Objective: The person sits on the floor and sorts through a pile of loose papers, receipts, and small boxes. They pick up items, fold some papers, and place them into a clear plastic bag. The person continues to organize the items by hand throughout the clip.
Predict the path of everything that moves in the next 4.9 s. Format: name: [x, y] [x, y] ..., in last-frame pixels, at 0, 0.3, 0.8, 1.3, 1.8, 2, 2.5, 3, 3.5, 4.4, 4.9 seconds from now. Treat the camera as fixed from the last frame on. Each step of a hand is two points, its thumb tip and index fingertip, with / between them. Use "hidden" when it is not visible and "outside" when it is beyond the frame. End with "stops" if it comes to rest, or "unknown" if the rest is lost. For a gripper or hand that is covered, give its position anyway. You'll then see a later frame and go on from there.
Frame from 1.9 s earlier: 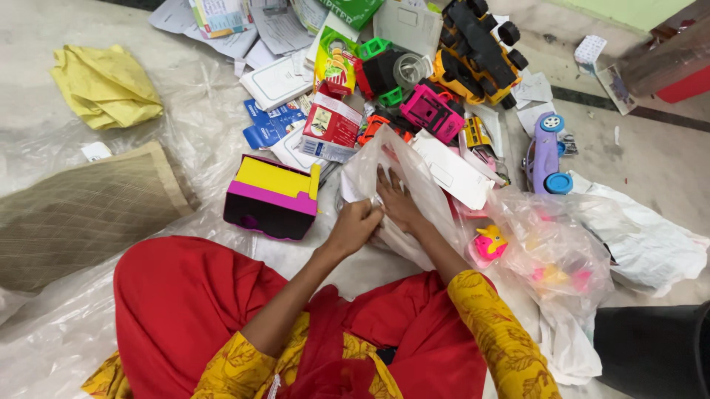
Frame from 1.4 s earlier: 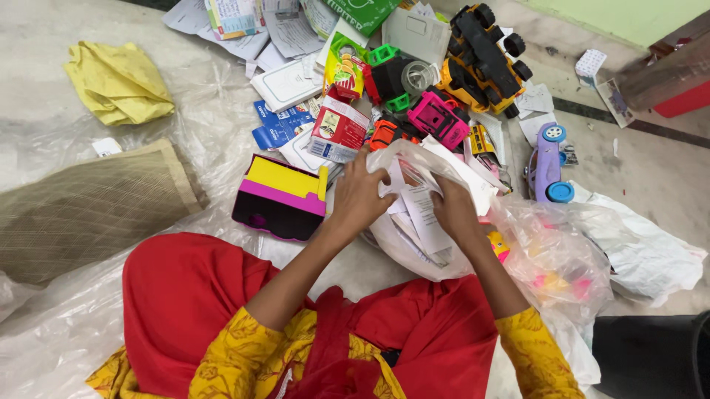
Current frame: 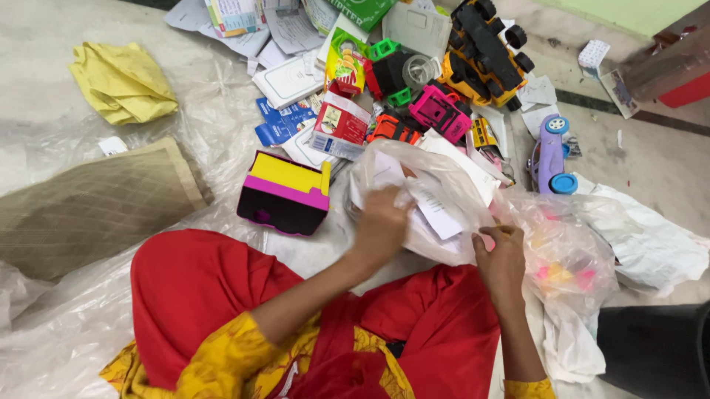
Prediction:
large printed paper sheet: [213, 27] [213, 27] [213, 27] [213, 27] [213, 27] [213, 27] [213, 27] [213, 27] [213, 27] outside [316, 74]
left hand: [412, 208]/[408, 201] [450, 246]/[449, 246] [453, 246]/[453, 246] [397, 235]/[397, 234] [398, 246]/[399, 226] [359, 192]/[353, 179] [213, 128]/[211, 128] [222, 126]/[215, 134] [217, 94]/[216, 99] [192, 73]/[210, 82] [270, 110]/[255, 66]
right hand: [475, 236]/[485, 227] [467, 250]/[487, 240] [482, 250]/[492, 249] [465, 221]/[466, 203] [462, 192]/[464, 176] [409, 181]/[409, 161] [265, 119]/[261, 111] [227, 117]/[225, 106] [242, 56]/[245, 51] outside [357, 92]/[358, 91]

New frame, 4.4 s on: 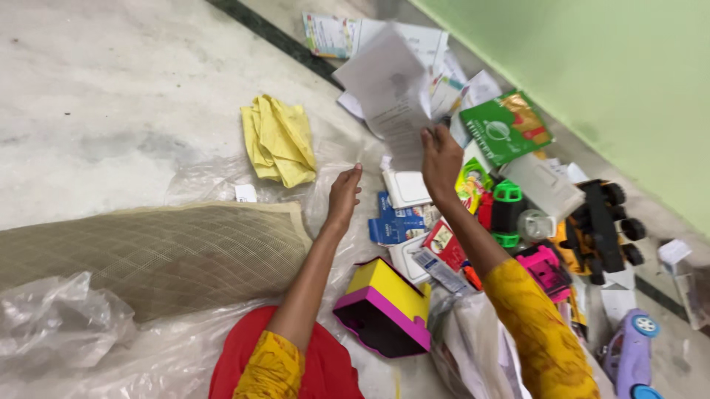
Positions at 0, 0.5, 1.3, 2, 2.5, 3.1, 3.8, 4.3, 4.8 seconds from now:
clear plastic bag of papers: [483, 349] [483, 349] [483, 349] [483, 349] [483, 349] [483, 349] [524, 393] [488, 366] [515, 383]
large printed paper sheet: [388, 89] [485, 231] outside [503, 381] [502, 371] [483, 362] [477, 350] [479, 349] [501, 382]
left hand: [358, 170]/[360, 175] [455, 275]/[449, 220] outside [504, 333]/[510, 345] [519, 376]/[523, 363] [480, 380]/[500, 357] outside/[515, 369] [479, 393]/[487, 347] outside
right hand: [425, 132]/[429, 128] [562, 308]/[556, 299] outside outside outside outside outside outside/[510, 378] outside

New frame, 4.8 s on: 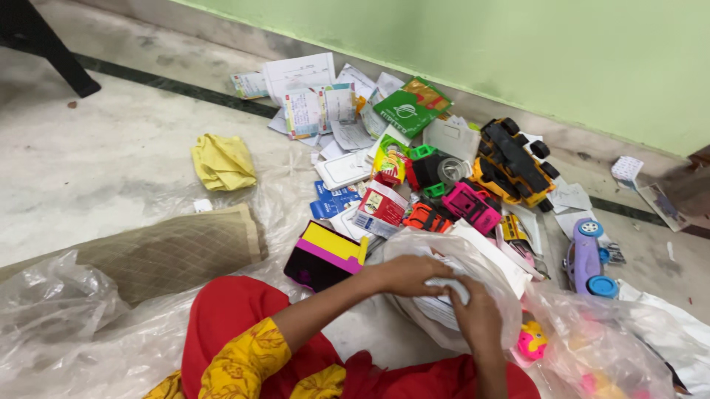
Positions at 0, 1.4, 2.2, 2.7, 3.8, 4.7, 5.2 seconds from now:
clear plastic bag of papers: [446, 286] [448, 301] stops
tiny white paper scrap: hidden [310, 155] [363, 160] [436, 263] [436, 273] hidden hidden
left hand: [444, 297]/[454, 278] [306, 162]/[308, 157] [354, 167]/[358, 160] [428, 263]/[423, 257] [426, 282]/[427, 276] [330, 194]/[330, 196] [347, 170]/[349, 173]
right hand: [449, 292]/[461, 279] [311, 157]/[307, 142] [368, 155]/[367, 149] [449, 270]/[457, 268] [438, 298]/[439, 287] [347, 196]/[343, 188] [373, 174]/[369, 172]

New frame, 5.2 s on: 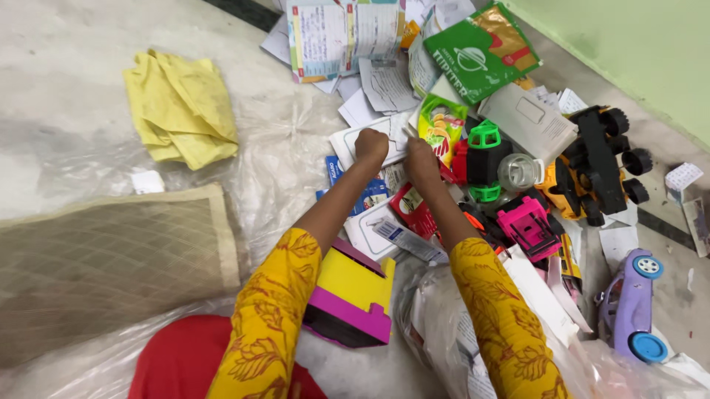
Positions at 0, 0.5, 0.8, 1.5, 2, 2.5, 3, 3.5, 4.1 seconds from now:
small white paper slip: [397, 131] [404, 127] [398, 152] [397, 229] [465, 289] [479, 389] [508, 352] [483, 340] [491, 336]
long printed worksheet with pictures: [388, 84] [388, 84] [388, 84] [419, 144] [425, 186] [439, 201] [439, 201] [439, 201] [431, 193]
left hand: [381, 137]/[381, 139] [400, 143]/[398, 151] [384, 163]/[379, 170] [364, 238]/[365, 248] [398, 283]/[399, 267] [468, 396]/[478, 351] [485, 368]/[492, 352] [462, 367]/[469, 342] [387, 236]/[381, 225]
right hand: [414, 151]/[410, 147] [414, 161]/[404, 146] [418, 189]/[402, 168] [429, 233]/[429, 216] [511, 330]/[523, 292] outside [508, 392]/[525, 371] [470, 384]/[481, 362] [460, 337]/[455, 317]

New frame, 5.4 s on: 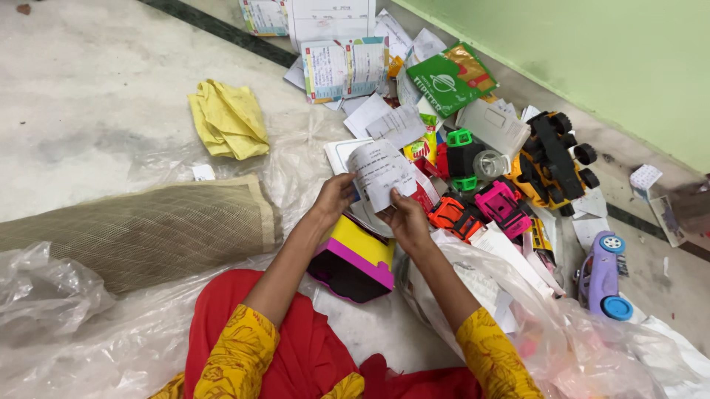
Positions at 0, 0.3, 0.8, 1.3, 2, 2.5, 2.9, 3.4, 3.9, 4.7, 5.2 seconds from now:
long printed worksheet with pictures: [380, 174] [392, 187] [407, 214] [478, 300] [499, 311] [478, 297] [480, 297] [498, 298] stops
folded white paper: hidden hidden hidden [400, 226] [400, 226] [400, 226] [400, 226] [400, 226] [375, 220] [446, 264] [492, 313]
left hand: [351, 173]/[356, 175] [362, 174]/[384, 187] [394, 199]/[404, 194] [463, 277]/[465, 269] [468, 278]/[485, 254] [450, 306]/[465, 280] [454, 309]/[459, 288] [381, 219]/[395, 208] [355, 218]/[358, 216] [419, 228]/[423, 215] [464, 316]/[475, 301]
right hand: [397, 190]/[384, 189] [405, 205]/[397, 192] [447, 256]/[439, 237] [486, 338]/[486, 319] [500, 341]/[501, 327] [454, 321]/[472, 297] [457, 317]/[474, 297] [452, 286]/[452, 274] [401, 239]/[398, 233] [472, 288]/[495, 261] [496, 336]/[513, 320]

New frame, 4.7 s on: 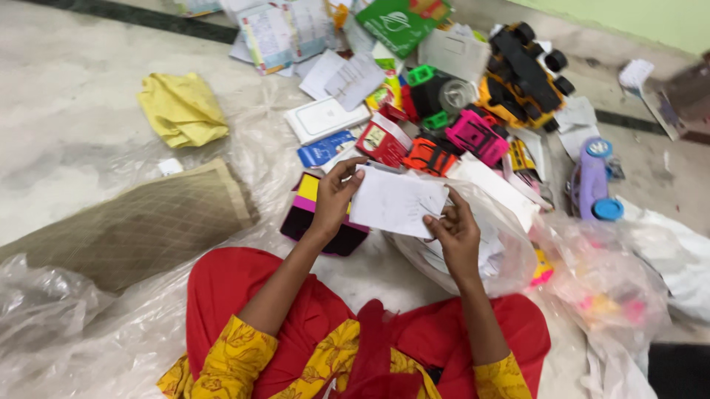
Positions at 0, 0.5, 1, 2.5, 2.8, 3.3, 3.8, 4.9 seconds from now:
folded white paper: [399, 203] [459, 240] [442, 239] [434, 226] [434, 226] [434, 226] [434, 226] hidden
white printed receipt: [355, 81] [355, 81] [355, 81] [355, 81] [349, 87] [343, 87] [401, 126] [458, 235]
left hand: [362, 174]/[366, 161] [427, 247]/[436, 231] [433, 254]/[434, 241] [305, 112]/[317, 114] [334, 100]/[336, 104] [330, 98]/[333, 106] [367, 135]/[372, 131] [443, 254]/[446, 244]
right hand: [428, 219]/[447, 189] [470, 261]/[484, 243] [453, 256]/[463, 238] [356, 110]/[356, 99] [360, 85]/[372, 75] [351, 77]/[355, 74] [426, 126]/[437, 99] [465, 267]/[483, 250]

